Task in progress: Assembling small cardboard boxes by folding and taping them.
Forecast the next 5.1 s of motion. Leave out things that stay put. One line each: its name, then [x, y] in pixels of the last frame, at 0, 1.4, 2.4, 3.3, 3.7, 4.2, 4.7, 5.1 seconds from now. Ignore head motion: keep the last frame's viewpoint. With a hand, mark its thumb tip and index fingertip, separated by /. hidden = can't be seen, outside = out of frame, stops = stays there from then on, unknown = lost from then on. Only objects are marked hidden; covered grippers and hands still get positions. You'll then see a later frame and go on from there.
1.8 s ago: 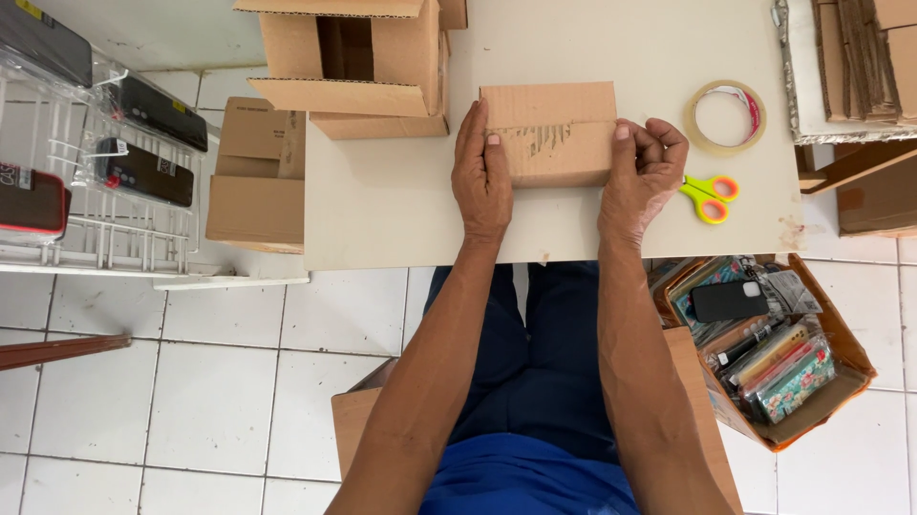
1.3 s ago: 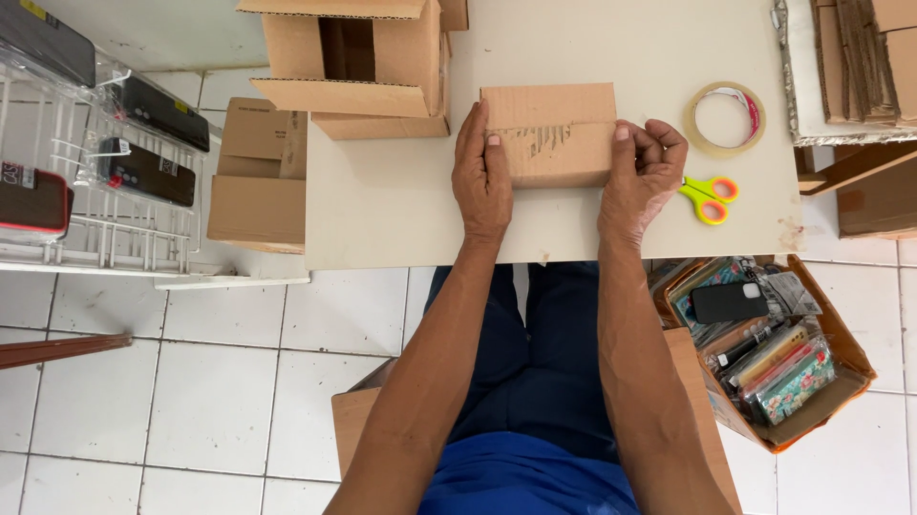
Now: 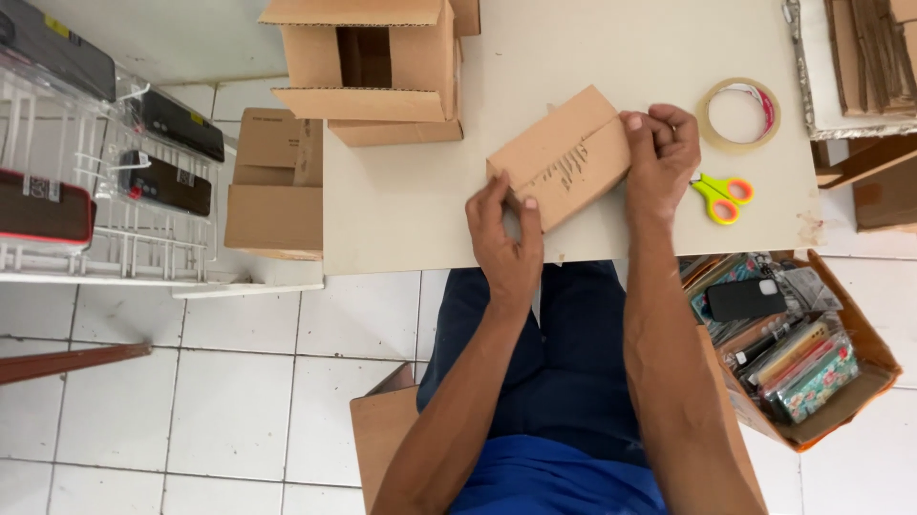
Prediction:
small cardboard box with scuffed flap: [562, 159] [595, 184] stops
left hand: [528, 202]/[504, 173] [605, 163]/[603, 162] [616, 173]/[606, 121] [618, 175]/[608, 146] [614, 176]/[608, 118] stops
right hand: [637, 115]/[656, 111] [674, 106]/[656, 110] [633, 98]/[623, 113] [611, 109]/[647, 120] [612, 108]/[616, 125] [614, 107]/[621, 126] [610, 109]/[619, 124] [608, 111]/[630, 91]

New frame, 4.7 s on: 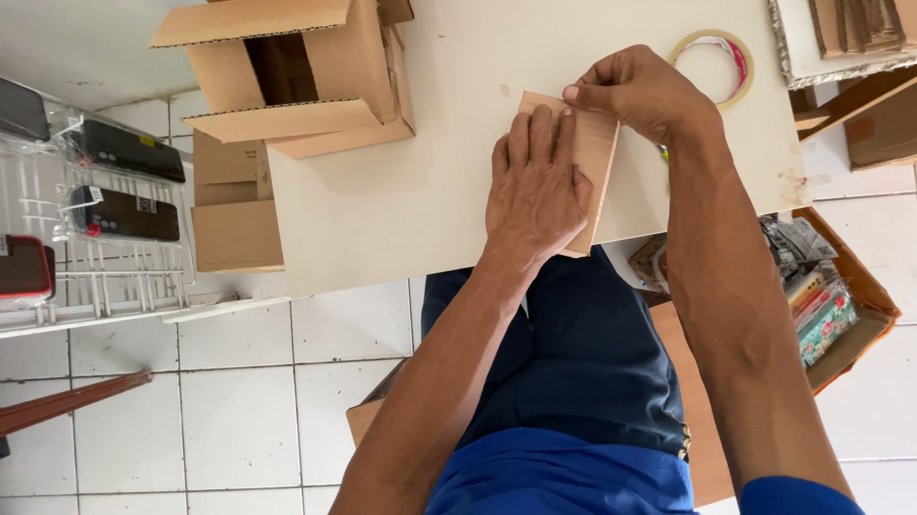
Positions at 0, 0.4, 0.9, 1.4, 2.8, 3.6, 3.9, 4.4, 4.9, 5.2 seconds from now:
small cardboard box with scuffed flap: [562, 173] [561, 172] [561, 174] [558, 185] [514, 194] [524, 203] stops
roll of clear tape: [711, 69] [711, 69] [711, 69] [711, 69] [711, 69] [714, 71] [674, 98] [660, 164] [647, 150] [631, 149]
left hand: [577, 171]/[566, 111] [576, 171]/[566, 109] [579, 172]/[568, 110] [573, 170]/[567, 121] [564, 253]/[570, 211] [580, 206]/[569, 173] [575, 168]/[573, 162] [575, 152]/[586, 140] [614, 168]/[605, 136] [600, 145]/[592, 137]
right hand: [563, 96]/[575, 110] [562, 97]/[584, 71] [574, 97]/[566, 112] [566, 254]/[594, 214] [560, 158]/[530, 128] [679, 103]/[681, 102] [702, 118]/[688, 109] [686, 178]/[671, 166] [619, 174]/[619, 159] [609, 169]/[607, 158]

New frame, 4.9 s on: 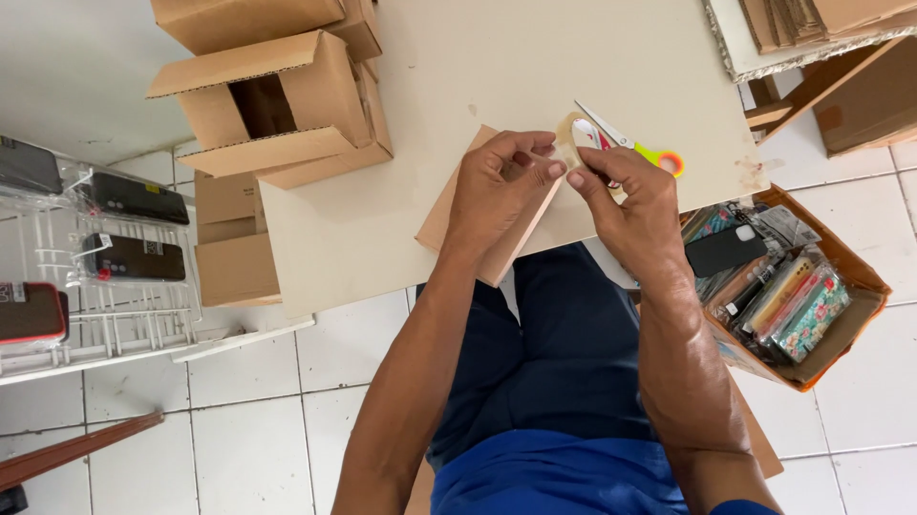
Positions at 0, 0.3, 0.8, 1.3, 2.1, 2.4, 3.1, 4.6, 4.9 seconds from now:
roll of clear tape: [590, 147] [578, 148] [574, 132] [585, 142] [581, 121] [579, 114] [589, 118] [565, 127] [562, 133]
left hand: [564, 167]/[554, 139] [549, 147]/[542, 141] [537, 136]/[532, 137] [537, 132]/[539, 133] [527, 134]/[533, 133] [510, 142]/[521, 120] [537, 183]/[517, 162] [534, 168]/[522, 153] [528, 153]/[524, 148]
right hand: [569, 172]/[569, 158] [561, 168]/[558, 158] [553, 153]/[539, 123] [547, 136]/[537, 124] [542, 123]/[551, 125] [538, 118]/[548, 117] [553, 133]/[561, 131] [534, 135]/[536, 141] [531, 141]/[535, 150]

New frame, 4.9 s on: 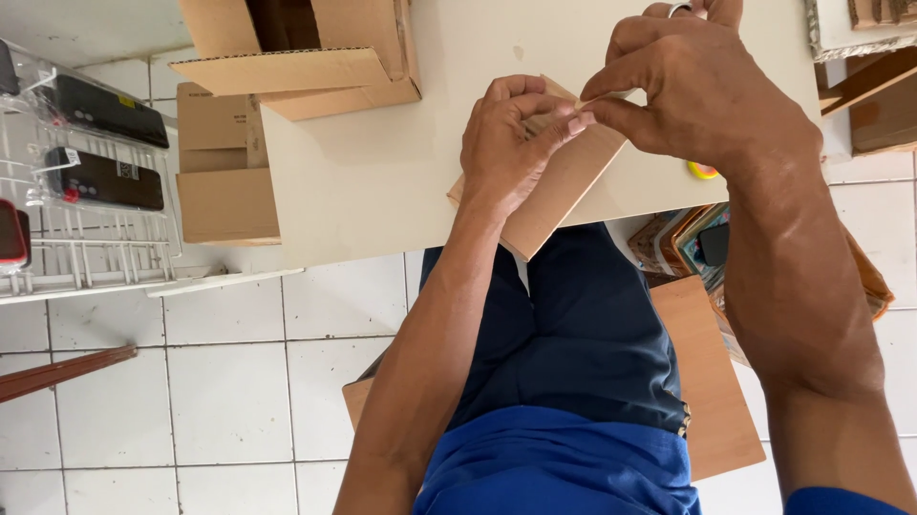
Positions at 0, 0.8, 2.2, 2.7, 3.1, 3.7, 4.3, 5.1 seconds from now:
small cardboard box with scuffed flap: [540, 167] [541, 170] [547, 175] [558, 188] [559, 196] [557, 205] [560, 203] [565, 210]
roll of clear tape: [628, 94] hidden hidden [628, 62] [623, 49] [615, 54] [623, 62] [620, 70]
yellow and orange scissors: [699, 167] [699, 167] [699, 167] [699, 167] [699, 167] [699, 167] [693, 124] [704, 139]
left hand: [590, 114]/[578, 108] [575, 129]/[572, 137] [587, 116]/[572, 116] [581, 123]/[572, 117] [582, 135]/[562, 129] [582, 142]/[600, 126] [582, 154]/[598, 120] [585, 160]/[595, 118]
right hand: [590, 99]/[592, 111] [601, 99]/[601, 109] [601, 103]/[603, 98] [595, 103]/[661, 34] [602, 66]/[629, 21] [603, 80]/[631, 28] [694, 124]/[708, 104] [721, 168]/[727, 136]

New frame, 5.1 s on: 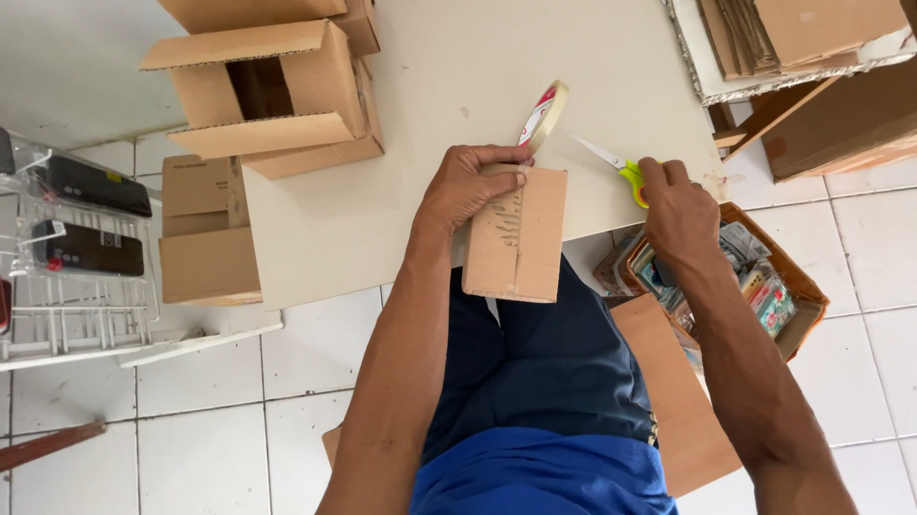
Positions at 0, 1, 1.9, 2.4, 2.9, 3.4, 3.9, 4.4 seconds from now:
roll of clear tape: [543, 117] [536, 108] [536, 115] [534, 110] [520, 107] [519, 106] [514, 103] [502, 96]
yellow and orange scissors: [625, 169] [608, 166] [597, 164] [590, 160] [591, 164] [614, 156] [595, 149] [595, 149]
left hand: [526, 190]/[530, 156] [523, 186]/[532, 156] [522, 187]/[523, 148] [523, 187]/[526, 143] [522, 186]/[523, 139] [519, 179]/[522, 139] [523, 187]/[520, 135] [524, 187]/[511, 126]
right hand: [645, 192]/[645, 165] [633, 172]/[628, 151] [618, 166]/[611, 150] [610, 164]/[604, 146] [613, 162]/[604, 152] [648, 168]/[636, 168] [529, 172]/[511, 165] [524, 168]/[514, 167]

